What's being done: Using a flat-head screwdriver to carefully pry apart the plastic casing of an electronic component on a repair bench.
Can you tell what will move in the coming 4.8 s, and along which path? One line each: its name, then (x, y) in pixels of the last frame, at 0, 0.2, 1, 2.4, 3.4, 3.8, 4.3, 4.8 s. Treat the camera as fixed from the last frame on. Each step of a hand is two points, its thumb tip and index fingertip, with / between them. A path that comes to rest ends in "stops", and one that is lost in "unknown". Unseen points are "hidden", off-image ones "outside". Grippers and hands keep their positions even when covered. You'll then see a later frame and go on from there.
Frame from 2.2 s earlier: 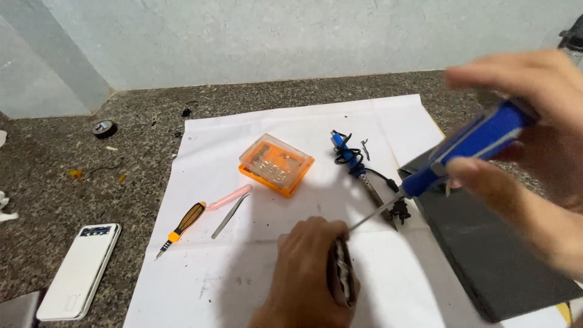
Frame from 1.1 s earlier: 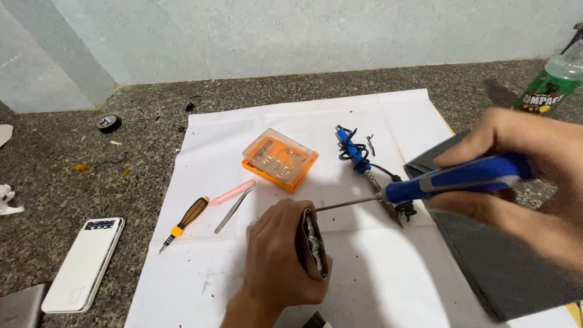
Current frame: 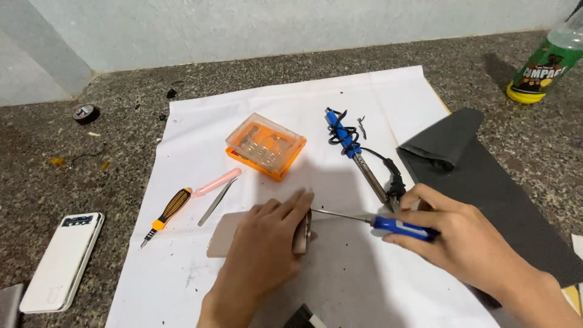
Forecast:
blue-handled flat-head screwdriver: (387, 224) (385, 216) (384, 237) (384, 231) (385, 239) (389, 244) (397, 244) (391, 250)
rose-gold power bank casing: (260, 234) (261, 236) (263, 239) (262, 239) (262, 239) (264, 237) (274, 258) (292, 265)
left hand: (306, 240)/(311, 193) (302, 232)/(304, 224) (308, 227)/(309, 230) (307, 226)/(307, 233) (301, 240)/(309, 230) (306, 235)/(313, 222) (291, 255)/(294, 227) (308, 275)/(325, 233)
right hand: (390, 242)/(388, 227) (396, 227)/(382, 208) (391, 251)/(396, 230) (382, 238)/(386, 220) (379, 249)/(381, 231) (376, 254)/(384, 247) (390, 253)/(392, 244) (382, 261)/(389, 257)

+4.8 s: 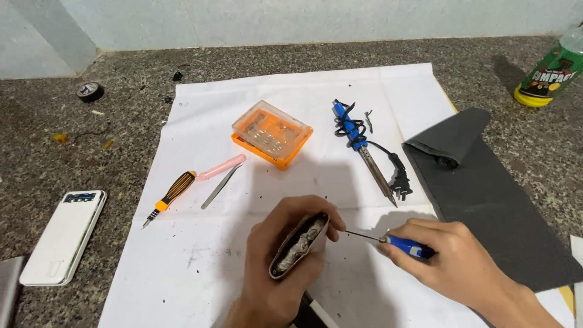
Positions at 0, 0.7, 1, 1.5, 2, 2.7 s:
blue-handled flat-head screwdriver: (392, 241) (389, 243) (388, 244) (388, 244) (388, 244) (396, 216)
left hand: (314, 256)/(333, 216) (316, 238)/(324, 212) (313, 234)/(318, 212) (307, 247)/(315, 214) (309, 248)/(319, 214) (307, 262)/(320, 210)
right hand: (382, 251)/(389, 248) (379, 252)/(387, 248) (379, 253)/(385, 250) (378, 253)/(386, 250) (378, 252)/(387, 251) (404, 232)/(388, 209)

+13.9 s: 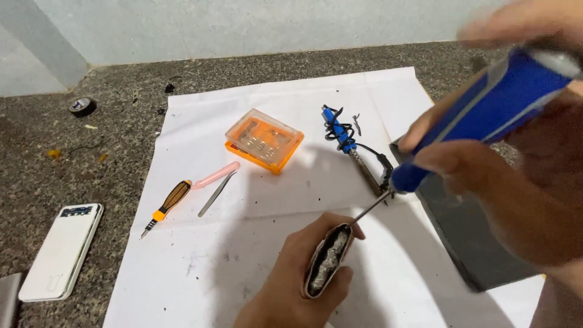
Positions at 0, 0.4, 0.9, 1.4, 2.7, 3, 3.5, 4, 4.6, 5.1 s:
blue-handled flat-head screwdriver: (451, 137) (414, 178) (410, 205) (379, 218) (365, 235) (366, 230) (369, 221) (370, 227) stops
rose-gold power bank casing: (327, 260) (283, 242) (290, 241) (254, 222) (252, 218) (251, 218) (252, 218) stops
left hand: (340, 272)/(357, 239) (299, 240)/(294, 207) (290, 255)/(300, 214) (290, 233)/(309, 215) (285, 223)/(303, 209) (288, 225)/(304, 211) (284, 230)/(304, 207) (289, 232)/(306, 209) (291, 234)/(310, 212) (289, 236)/(306, 207)
right hand: (431, 136)/(447, 80) (450, 191)/(439, 138) (425, 204)/(417, 200) (391, 223)/(384, 212) (367, 244)/(367, 225) (366, 239)/(372, 226) (377, 232)/(376, 214) (376, 235)/(376, 220) (378, 233)/(379, 213) (376, 237)/(376, 221)

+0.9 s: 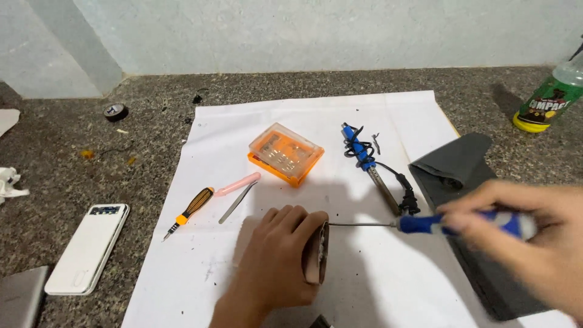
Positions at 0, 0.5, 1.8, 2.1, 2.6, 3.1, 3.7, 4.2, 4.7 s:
blue-handled flat-head screwdriver: (433, 224) (399, 236) (385, 251) (386, 246) (389, 237) (390, 244) (393, 241) (391, 244) (386, 260)
rose-gold power bank casing: (312, 251) (276, 230) (275, 225) (274, 226) (275, 226) (275, 227) stops
left hand: (311, 265)/(323, 225) (310, 243)/(329, 227) (306, 233)/(325, 220) (309, 235)/(325, 223) (305, 240)/(325, 218) (309, 243)/(327, 221) (311, 245)/(330, 224) stops
right hand: (448, 224)/(440, 219) (412, 241)/(404, 230) (386, 260)/(387, 241) (386, 255)/(393, 242) (397, 249)/(397, 231) (396, 252)/(397, 237) (398, 250)/(400, 231) (396, 254)/(397, 238) (383, 274)/(394, 261)

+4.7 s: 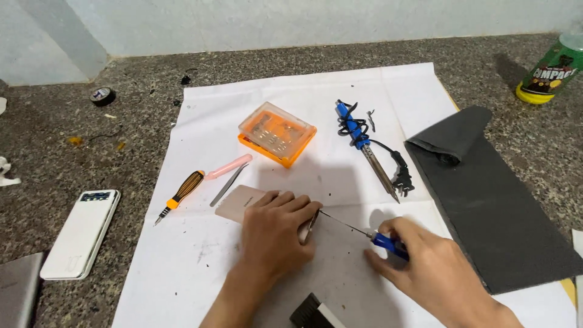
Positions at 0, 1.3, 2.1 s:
blue-handled flat-head screwdriver: (378, 239) (380, 228) (448, 216)
rose-gold power bank casing: (267, 212) (261, 212) (300, 249)
left hand: (303, 230)/(318, 212) (293, 233)/(315, 207) (334, 260)/(345, 236)
right hand: (375, 253)/(386, 239) (380, 237)/(383, 220) (437, 215)/(434, 217)

